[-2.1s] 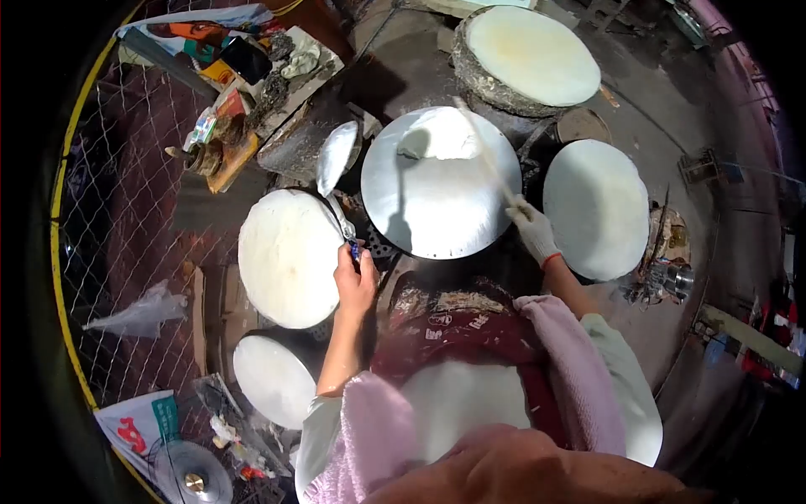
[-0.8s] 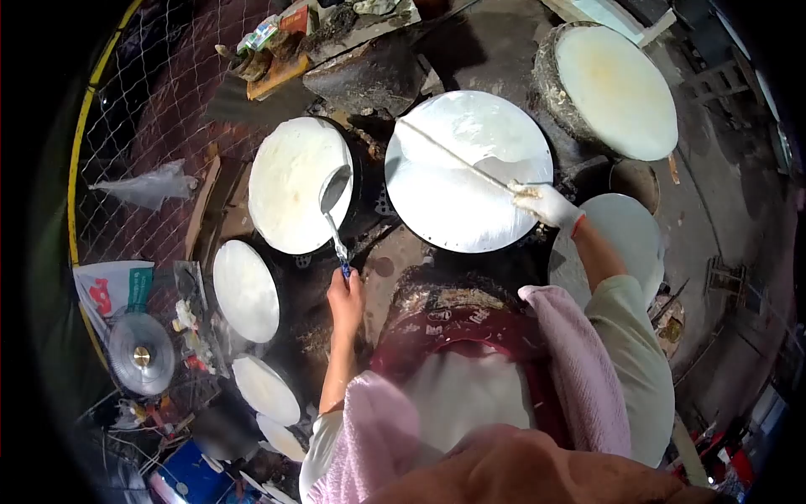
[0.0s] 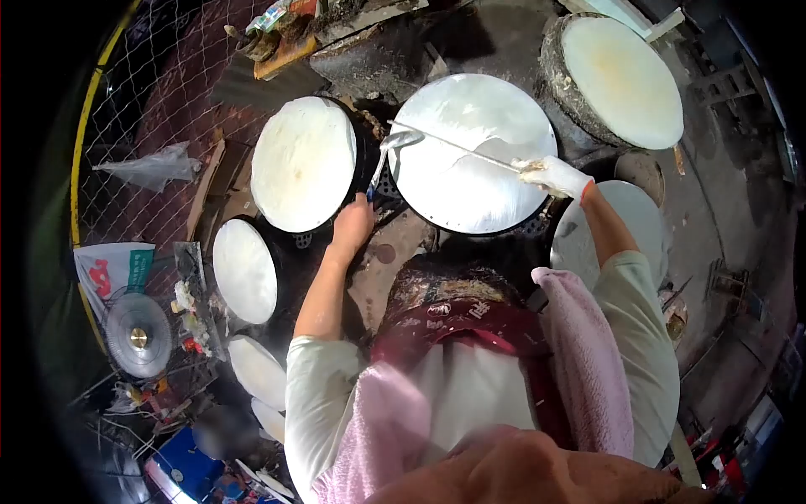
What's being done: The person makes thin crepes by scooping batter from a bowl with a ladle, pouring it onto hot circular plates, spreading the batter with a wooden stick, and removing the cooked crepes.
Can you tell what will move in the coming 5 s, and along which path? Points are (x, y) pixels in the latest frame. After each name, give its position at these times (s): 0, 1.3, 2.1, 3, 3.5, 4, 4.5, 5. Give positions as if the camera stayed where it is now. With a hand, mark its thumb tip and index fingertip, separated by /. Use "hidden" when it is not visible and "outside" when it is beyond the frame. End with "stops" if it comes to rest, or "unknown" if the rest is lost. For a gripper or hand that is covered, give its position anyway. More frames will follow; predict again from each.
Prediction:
metal ladle with blue handle: (382, 160) (317, 235) (362, 234) (475, 129) (451, 173) (411, 186) (237, 229) (189, 249)
flat wooden spreading stick: (463, 150) (472, 181) (521, 164) (535, 202) (508, 214) (521, 189) (376, 149) (281, 106)
thin round crepe: (304, 164) (304, 164) (304, 164) (304, 164) (304, 164) (304, 164) (304, 164) (285, 169)
left hand: (370, 207)/(361, 208) (328, 283)/(328, 286) (373, 291)/(373, 294) (472, 158)/(465, 167) (457, 196)/(456, 200) (393, 222)/(406, 232) (235, 249)/(246, 252) (191, 269)/(197, 269)
right hand: (529, 181)/(523, 171) (479, 244)/(488, 250) (532, 226)/(555, 212) (533, 256)/(529, 252) (495, 261)/(493, 254) (516, 251)/(517, 243) (384, 219)/(395, 198) (304, 157)/(315, 135)

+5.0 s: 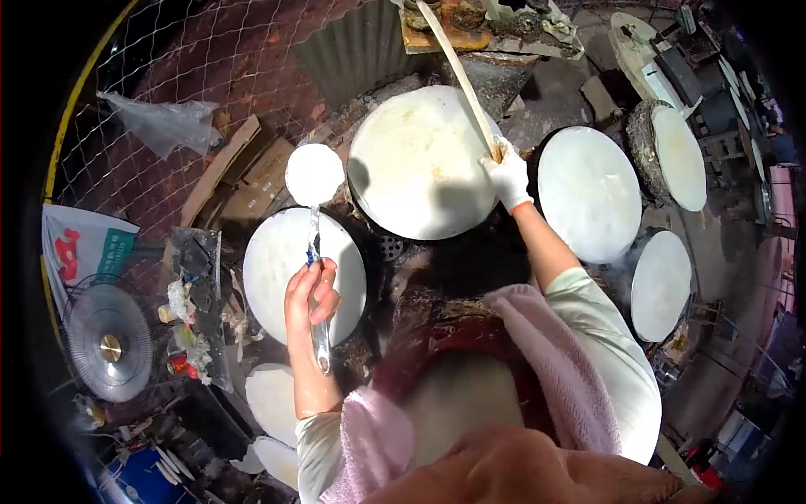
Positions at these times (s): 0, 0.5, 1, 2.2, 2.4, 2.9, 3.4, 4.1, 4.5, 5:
metal ladle with blue handle: (315, 227) (364, 190) (473, 152) (371, 117) (320, 136) (326, 214) (325, 243) (343, 258) (355, 204) (433, 249)
flat wooden spreading stick: (469, 91) (666, 86) (684, 120) (484, 148) (445, 138) (468, 128) (431, 133) (420, 130) (425, 141) (464, 177)
thin round crepe: (426, 161) (595, 160) (696, 153) (679, 157) stops
left hand: (311, 263)/(330, 264) (350, 223)/(373, 220) (453, 185)/(479, 182) (385, 162)/(369, 158) (351, 182)/(342, 182) (352, 258)/(348, 256) (361, 281)/(361, 285) (377, 286)/(374, 293) (373, 245)/(366, 252) (432, 294)/(425, 291)
right hand: (483, 157)/(497, 138) (666, 137)/(668, 129) (707, 148)/(705, 139) (497, 203)/(505, 184) (471, 190)/(477, 183) (489, 183)/(491, 176) (482, 165)/(476, 158) (476, 143)/(467, 140) (486, 148)/(478, 144) (506, 231)/(497, 231)

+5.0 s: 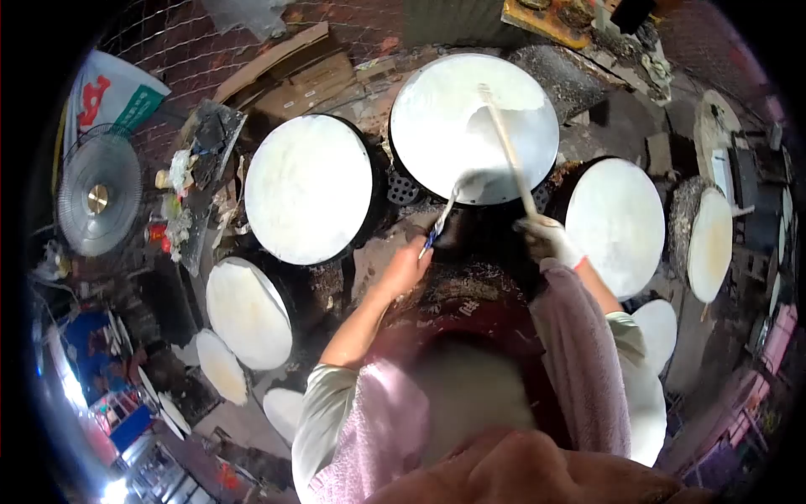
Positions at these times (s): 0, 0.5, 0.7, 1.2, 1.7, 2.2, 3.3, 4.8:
metal ladle with blue handle: (448, 208) (331, 223) (333, 229) (380, 234) (392, 223) (414, 206) (448, 166) (279, 458)
flat wooden spreading stick: (510, 154) (482, 176) (431, 178) (510, 151) (524, 106) (541, 187) (476, 209) (214, 266)
left hand: (429, 252)/(423, 246) (341, 266)/(343, 270) (348, 276)/(349, 279) (405, 282)/(405, 286) (415, 278)/(414, 281) (435, 264)/(435, 271) (463, 191)/(462, 196) (294, 468)/(296, 462)
right hand: (527, 224)/(518, 219) (468, 214)/(468, 218) (467, 226)/(477, 226) (537, 209)/(544, 212) (551, 153)/(559, 145) (547, 221)/(542, 215) (486, 248)/(484, 240) (238, 287)/(238, 275)

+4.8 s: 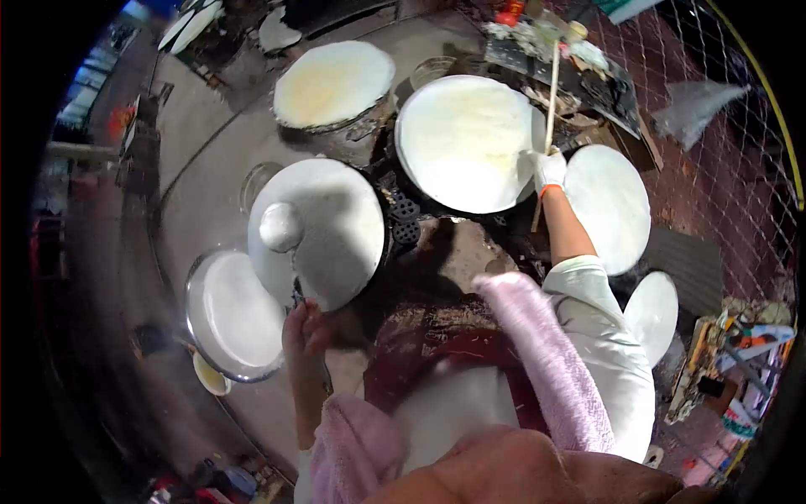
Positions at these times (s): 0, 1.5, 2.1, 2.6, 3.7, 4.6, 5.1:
metal ladle with blue handle: (293, 267) (239, 365) (253, 291) (274, 342) (154, 377) (519, 120) (434, 97)
flat wooden spreading stick: (552, 120) (278, 142) (325, 286) (314, 356) (323, 317) (558, 148) (524, 133)
thin round crepe: (469, 142) (326, 86) (332, 81) stops
left hand: (293, 306)/(310, 304) (258, 378)/(267, 375) (259, 307)/(262, 314) (281, 351)/(287, 354) (174, 391)/(187, 390) (520, 135)/(520, 146) (440, 151)/(432, 132)
right hand: (528, 148)/(536, 147) (331, 138)/(325, 124) (362, 338)/(364, 317) (410, 394)/(406, 391) (366, 365)/(370, 341) (557, 211)/(569, 198) (534, 186)/(536, 185)

